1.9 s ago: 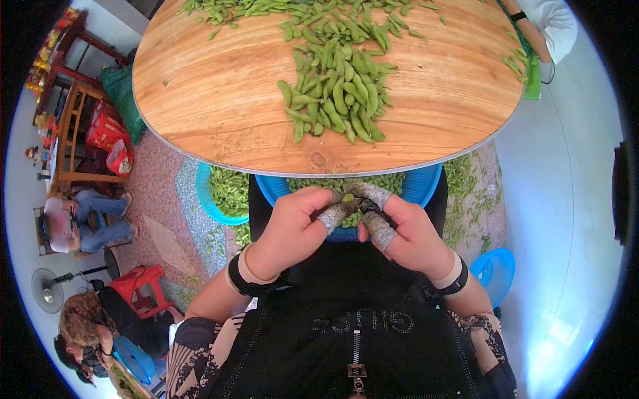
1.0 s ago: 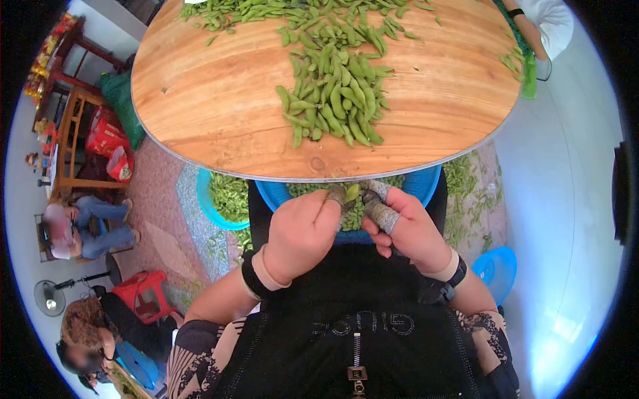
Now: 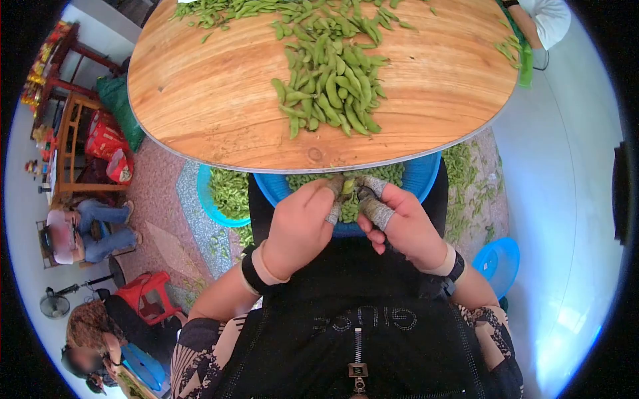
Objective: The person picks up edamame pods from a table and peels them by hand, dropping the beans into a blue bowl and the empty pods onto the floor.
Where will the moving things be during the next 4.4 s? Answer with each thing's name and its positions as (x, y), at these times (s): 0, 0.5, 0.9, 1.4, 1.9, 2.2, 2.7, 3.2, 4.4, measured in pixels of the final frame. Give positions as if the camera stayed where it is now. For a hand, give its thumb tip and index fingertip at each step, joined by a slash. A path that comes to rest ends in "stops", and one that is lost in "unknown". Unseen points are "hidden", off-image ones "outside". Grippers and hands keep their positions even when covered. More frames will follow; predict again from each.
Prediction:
green edamame pod: (347, 187) (347, 194) (336, 197) (344, 202) (357, 210) (351, 196) (279, 199) hidden hidden
green edamame pod: hidden hidden hidden hidden hidden hidden hidden (374, 97) (381, 214)
left hand: (332, 207)/(333, 193) (333, 202)/(336, 185) (316, 192)/(331, 178) (325, 216)/(340, 207) (341, 219)/(350, 214) (336, 211)/(347, 199) (270, 210)/(273, 190) (293, 184)/(295, 161) (364, 230)/(369, 227)
right hand: (365, 205)/(354, 200) (361, 211)/(345, 199) (368, 209)/(353, 197) (359, 203)/(363, 185) (370, 210)/(376, 197) (354, 218)/(359, 199) (376, 187)/(379, 169) (377, 101)/(384, 87) (401, 223)/(376, 208)

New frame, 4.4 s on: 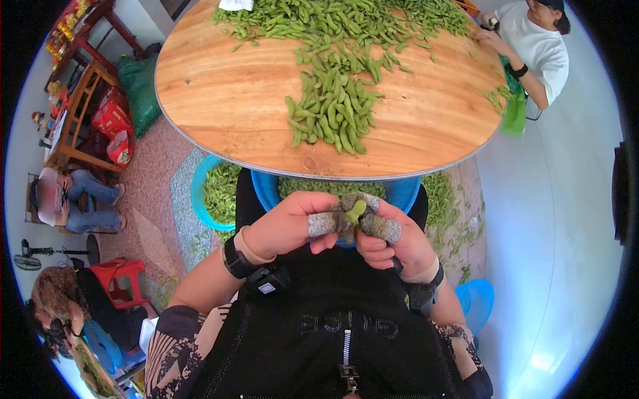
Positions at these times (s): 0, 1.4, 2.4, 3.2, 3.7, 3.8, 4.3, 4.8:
green edamame pod: (355, 210) (332, 206) (316, 213) (317, 215) (245, 183) hidden hidden hidden
green edamame pod: hidden hidden hidden hidden hidden hidden (342, 140) (327, 165)
left hand: (341, 223)/(345, 222) (314, 220)/(315, 219) (303, 219)/(305, 223) (302, 228)/(311, 219) (238, 200)/(240, 192) (222, 195)/(221, 186) (262, 184)/(264, 170) (318, 174)/(327, 166)
right hand: (371, 218)/(352, 204) (345, 217)/(342, 202) (322, 215)/(325, 200) (322, 223)/(330, 209) (339, 187)/(339, 171) (335, 181)/(335, 165) (346, 163)/(351, 144) (340, 186)/(340, 162)

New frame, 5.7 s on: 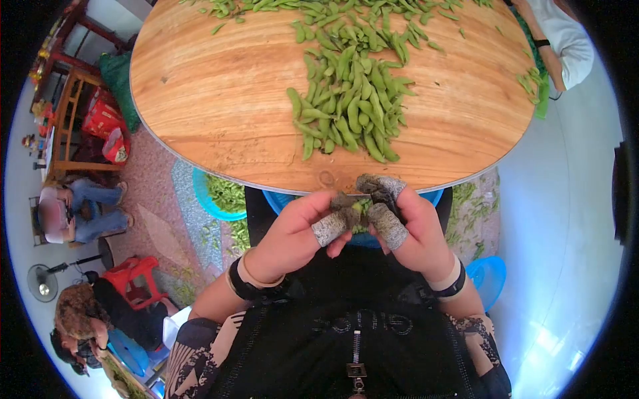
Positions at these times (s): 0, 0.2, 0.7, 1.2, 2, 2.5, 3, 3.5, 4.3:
green edamame pod: (358, 206) (352, 197) (358, 207) (348, 208) (353, 228) (353, 229) (370, 225) (363, 244) (371, 219)
left hand: (346, 216)/(359, 216) (345, 215)/(350, 206) (350, 225)/(352, 213) (348, 223)/(352, 218) (354, 237)/(359, 233) (348, 213)/(356, 225) (356, 229)/(365, 233) (353, 250)/(356, 246) (362, 231)/(369, 231)
right hand: (370, 215)/(364, 189) (374, 222)/(364, 183) (375, 230)/(353, 208) (371, 233)/(357, 199) (358, 236)/(364, 214) (367, 231)/(375, 210) (369, 233)/(378, 213) (374, 248)/(372, 229) (402, 248)/(399, 220)

